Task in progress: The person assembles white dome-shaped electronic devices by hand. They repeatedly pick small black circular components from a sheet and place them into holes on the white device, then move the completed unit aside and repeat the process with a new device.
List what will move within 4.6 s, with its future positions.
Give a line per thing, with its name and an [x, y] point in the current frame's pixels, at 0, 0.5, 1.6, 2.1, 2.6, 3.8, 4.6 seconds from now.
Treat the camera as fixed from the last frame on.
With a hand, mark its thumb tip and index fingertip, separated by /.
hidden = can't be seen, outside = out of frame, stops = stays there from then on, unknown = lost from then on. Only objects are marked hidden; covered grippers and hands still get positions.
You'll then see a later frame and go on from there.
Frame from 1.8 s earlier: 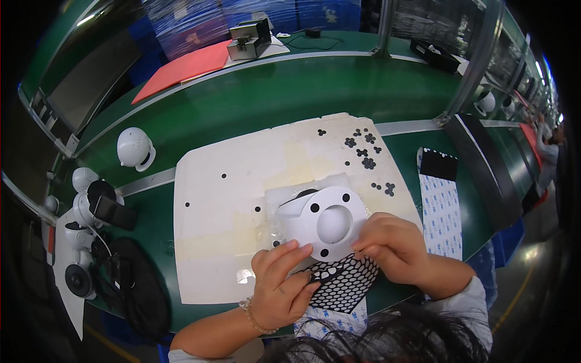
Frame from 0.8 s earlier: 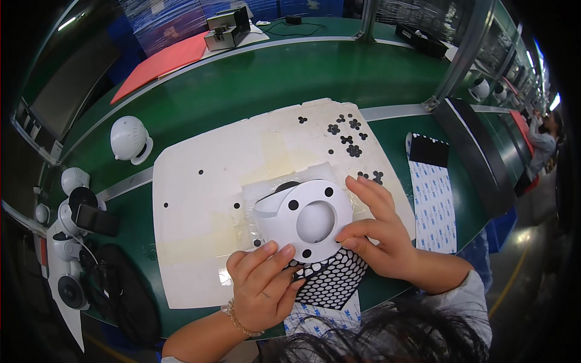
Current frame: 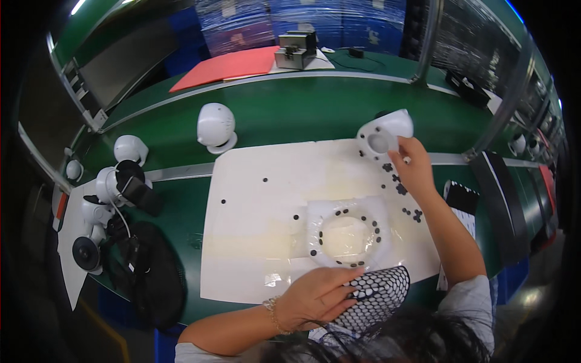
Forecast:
white dome camera: [384, 134] [450, 126] stops
white dome camera: [216, 127] [216, 127] [361, 225] [363, 226] [363, 226] [363, 226] [363, 235]
black honeycomb sheet of adhesive pads: [374, 296] [361, 309] [369, 290] [351, 293] [355, 294] [362, 276] [376, 280]
left hand: [349, 302]/[352, 286] [347, 310]/[349, 296] [341, 289]/[334, 277] [342, 290]/[332, 282] [342, 289]/[333, 287] [344, 289]/[337, 282] [343, 296]/[335, 288]
right hand: [395, 153]/[393, 143] [278, 160]/[278, 153] [390, 212]/[395, 193] [364, 287]/[363, 277] [361, 288]/[355, 275] [376, 300]/[368, 290] [392, 216]/[397, 170]

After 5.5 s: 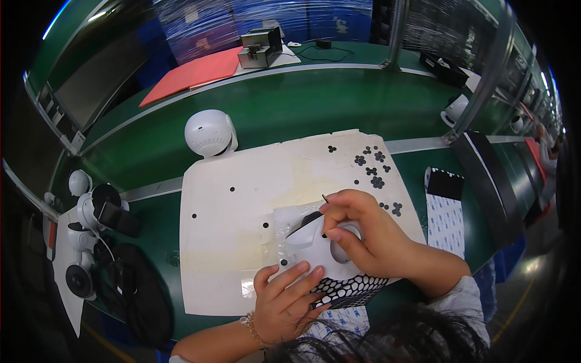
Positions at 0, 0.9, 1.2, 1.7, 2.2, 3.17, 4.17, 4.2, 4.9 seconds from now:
white dome camera: [325, 241] [327, 241] [328, 240] [332, 239] [332, 239] [339, 240] [411, 107] stops
white dome camera: [211, 133] [211, 133] [211, 133] [211, 133] [211, 133] [211, 133] [351, 97] [350, 95] [329, 234]
black honeycomb sheet of adhesive pads: [349, 290] [344, 293] [344, 292] [330, 291] [350, 285] [352, 284] [354, 292] [352, 289] [356, 284]
small black round pad: [325, 198] [338, 254] [341, 270] [339, 269] [339, 269] [342, 267] hidden hidden hidden
left hand: [323, 302]/[318, 294] [325, 303]/[311, 300] [326, 303]/[311, 299] [328, 308]/[300, 307] [325, 305]/[297, 308] [323, 305]/[298, 306] [320, 307]/[323, 291] [320, 307]/[323, 293] [319, 303]/[313, 286]
right hand: [334, 236]/[324, 200] [349, 273]/[349, 268] [352, 286]/[352, 267] [345, 302]/[342, 290] [373, 254]/[370, 247] [371, 239]/[359, 232] [331, 132]/[336, 121] [333, 127]/[337, 116] [353, 214]/[351, 202]

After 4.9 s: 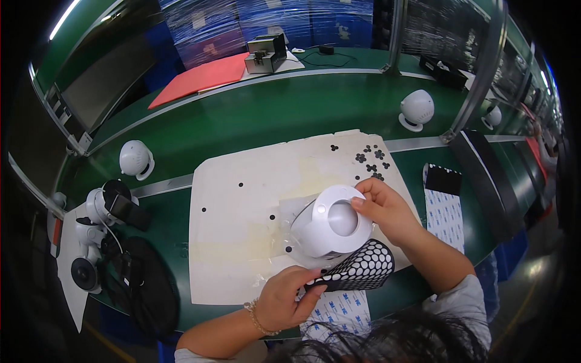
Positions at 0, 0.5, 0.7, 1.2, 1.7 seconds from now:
black honeycomb sheet of adhesive pads: [358, 269] [325, 285] [327, 285] [344, 273] [348, 261]
right hand: [354, 203]/[351, 194] [343, 285]/[332, 270] [345, 286]/[335, 278] [340, 282]/[331, 262] [335, 304]/[316, 306]

